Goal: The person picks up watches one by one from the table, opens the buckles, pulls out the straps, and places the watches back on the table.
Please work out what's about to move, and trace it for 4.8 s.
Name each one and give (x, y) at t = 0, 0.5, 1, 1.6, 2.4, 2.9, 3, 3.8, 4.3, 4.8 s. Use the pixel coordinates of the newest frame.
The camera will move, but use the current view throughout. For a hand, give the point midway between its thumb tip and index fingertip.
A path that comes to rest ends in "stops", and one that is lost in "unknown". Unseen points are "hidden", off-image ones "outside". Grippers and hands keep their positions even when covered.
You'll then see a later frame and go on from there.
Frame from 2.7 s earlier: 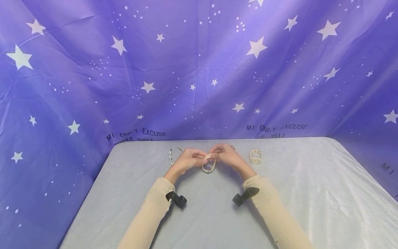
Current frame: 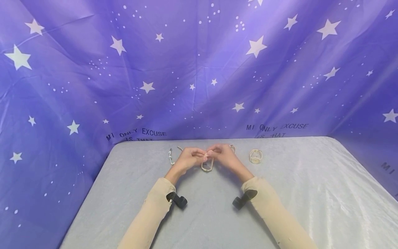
right hand: (210, 154) (213, 150) (215, 147) (214, 147) (212, 148) (212, 148) (212, 148) (213, 147) (213, 147) (209, 151)

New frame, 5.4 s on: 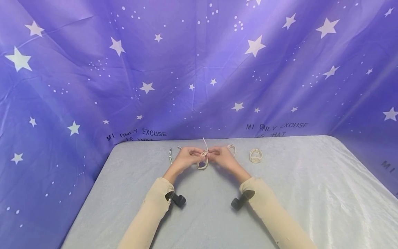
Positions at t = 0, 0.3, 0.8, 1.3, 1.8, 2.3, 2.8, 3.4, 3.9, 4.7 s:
left hand: (207, 158) (207, 157) (206, 154) (205, 153) (204, 153) (204, 153) (203, 152) (201, 150) stops
right hand: (209, 155) (209, 154) (211, 154) (211, 154) (212, 153) (211, 151) (213, 151) (215, 150) (217, 148) (217, 147)

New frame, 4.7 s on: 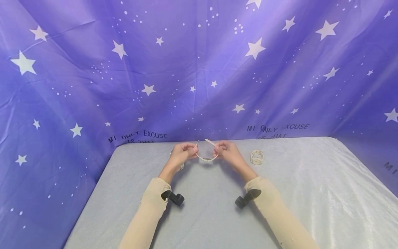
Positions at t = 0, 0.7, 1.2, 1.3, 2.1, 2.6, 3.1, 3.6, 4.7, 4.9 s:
right hand: (218, 148) (218, 145) (216, 144) (215, 143) (209, 147) (208, 151) stops

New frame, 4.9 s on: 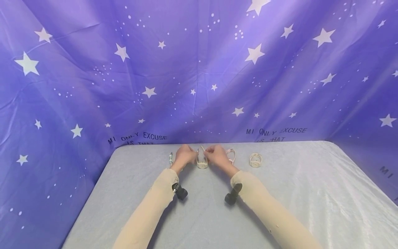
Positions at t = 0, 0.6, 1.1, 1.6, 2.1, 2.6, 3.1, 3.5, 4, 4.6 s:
cream wristwatch: (202, 162) (203, 150) stops
pink wristwatch: (230, 156) (230, 156) (230, 156) (230, 156) (230, 156) (229, 157) (228, 157) (229, 156) (227, 148) (227, 151)
left hand: (198, 156) (213, 143) (227, 151) (228, 154) (229, 156) (227, 158) (228, 157) (228, 155) (225, 148) (225, 151)
right hand: (208, 153) (224, 139) (234, 147) (235, 154) (237, 156) (235, 157) (234, 157) (233, 155) (233, 148) (232, 150)

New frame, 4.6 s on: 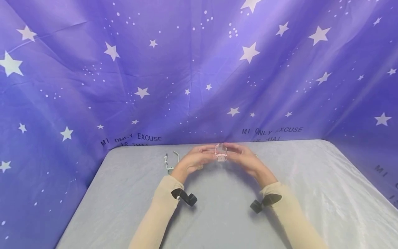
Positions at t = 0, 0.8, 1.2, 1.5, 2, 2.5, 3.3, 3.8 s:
pink wristwatch: (221, 153) (220, 159) (220, 161) (219, 162) (220, 162) (220, 162) (219, 167) (218, 167)
left hand: (221, 152) (220, 159) (219, 162) (219, 162) (220, 162) (220, 159) (223, 162) (223, 161)
right hand: (228, 151) (226, 155) (225, 159) (225, 160) (225, 160) stops

